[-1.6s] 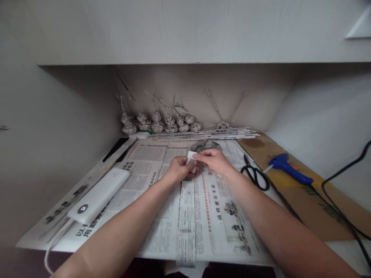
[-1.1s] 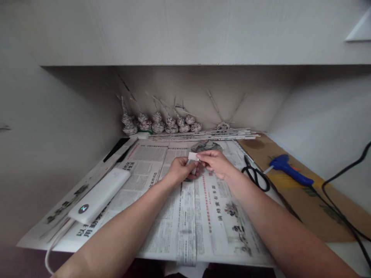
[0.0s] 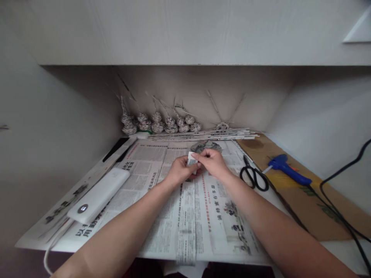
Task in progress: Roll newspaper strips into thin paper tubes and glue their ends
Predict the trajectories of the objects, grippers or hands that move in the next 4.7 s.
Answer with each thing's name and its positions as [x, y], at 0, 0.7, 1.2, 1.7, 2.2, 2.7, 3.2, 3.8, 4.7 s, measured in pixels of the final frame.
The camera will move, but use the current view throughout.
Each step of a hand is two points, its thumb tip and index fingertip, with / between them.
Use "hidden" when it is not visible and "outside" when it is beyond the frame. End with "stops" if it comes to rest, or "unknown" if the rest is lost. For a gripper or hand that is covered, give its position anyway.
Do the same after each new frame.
right hand: [192, 153]/[201, 159] [207, 151]/[207, 153] [211, 155]/[204, 149] [205, 153]/[205, 154] [204, 151]/[206, 155] [196, 156]/[193, 160] [195, 155]/[196, 158] [194, 156]/[195, 159] [193, 154]/[200, 158]

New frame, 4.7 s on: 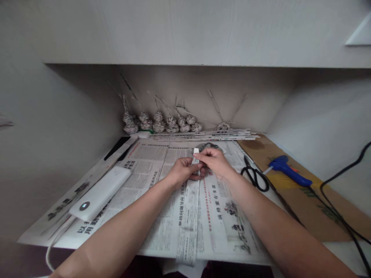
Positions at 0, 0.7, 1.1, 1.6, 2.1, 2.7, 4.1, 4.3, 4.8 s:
left hand: [205, 165]/[204, 168] [204, 165]/[206, 169] [206, 167]/[206, 171] [206, 167]/[208, 171] [206, 167]/[209, 173] [208, 170]/[211, 175] [210, 173]/[211, 179] stops

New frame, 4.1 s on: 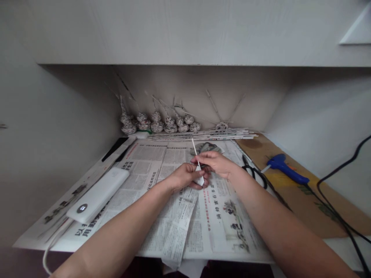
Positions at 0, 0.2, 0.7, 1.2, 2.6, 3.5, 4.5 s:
newspaper strip / thin paper tube: [187, 202] [187, 201] [188, 198] [188, 197] [192, 192] [198, 184] [197, 182]
right hand: [194, 157]/[194, 162] [195, 156]/[200, 160] [195, 157]/[194, 159] [196, 155]/[199, 159] [197, 156]/[197, 159] [205, 142]/[202, 151] [201, 154]/[208, 152]

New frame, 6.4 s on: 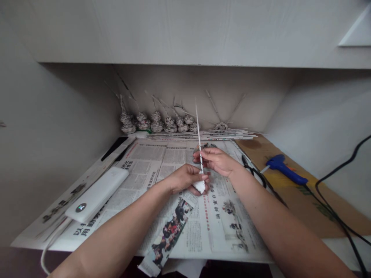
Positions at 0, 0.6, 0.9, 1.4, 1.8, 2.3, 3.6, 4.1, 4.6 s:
newspaper strip / thin paper tube: [199, 185] [196, 177] [187, 173] [186, 171] [187, 169] [187, 169] [198, 177] [199, 176] [199, 173]
left hand: [210, 177]/[210, 183] [205, 168]/[206, 172] [196, 157]/[194, 161] [194, 155]/[192, 158] [193, 154]/[193, 157] [192, 154]/[193, 157] [206, 176]/[206, 177] stops
right hand: [200, 153]/[196, 155] [199, 150]/[199, 155] [193, 164]/[197, 163] [198, 166]/[197, 166] [193, 165]/[194, 164] [198, 160]/[198, 161] [195, 156]/[196, 159] stops

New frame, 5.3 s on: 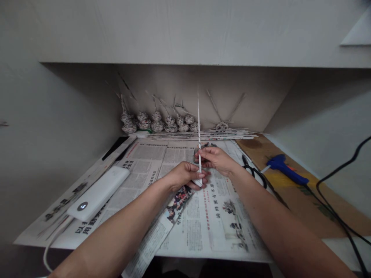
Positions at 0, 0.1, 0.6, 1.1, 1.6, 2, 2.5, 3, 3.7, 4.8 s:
newspaper strip / thin paper tube: [200, 168] [200, 168] [200, 165] [201, 161] [200, 157] [202, 152] [203, 145] [205, 141] [207, 134] [211, 130]
right hand: [198, 153]/[198, 156] [197, 156]/[195, 158] [197, 155]/[196, 159] [198, 154]/[199, 158] [198, 154]/[195, 157] [199, 153]/[197, 157] [200, 151]/[202, 155] [201, 152]/[198, 155] [203, 150]/[201, 153] [205, 148]/[204, 152]

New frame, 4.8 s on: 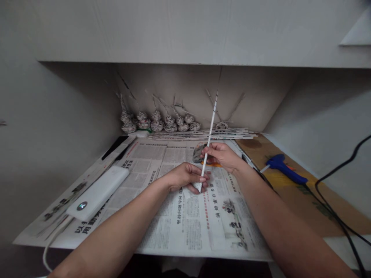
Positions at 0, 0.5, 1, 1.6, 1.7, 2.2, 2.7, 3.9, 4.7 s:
newspaper strip / thin paper tube: [211, 130] [217, 130] [224, 127] [257, 129] [254, 133] [238, 153] [233, 171] [205, 212] [204, 223]
left hand: [207, 181]/[210, 180] [206, 182]/[209, 180] [203, 181]/[205, 176] [183, 155]/[180, 153] [180, 151]/[178, 150] [162, 138]/[163, 139] [153, 140]/[153, 141] [149, 138]/[150, 142] [150, 137]/[151, 141]
right hand: [205, 148]/[204, 151] [206, 154]/[203, 154] [206, 148]/[206, 151] [203, 143]/[203, 146] [203, 143]/[202, 145] [203, 140]/[195, 144] [195, 186]/[184, 172] [225, 231]/[220, 249] [219, 235]/[215, 256]

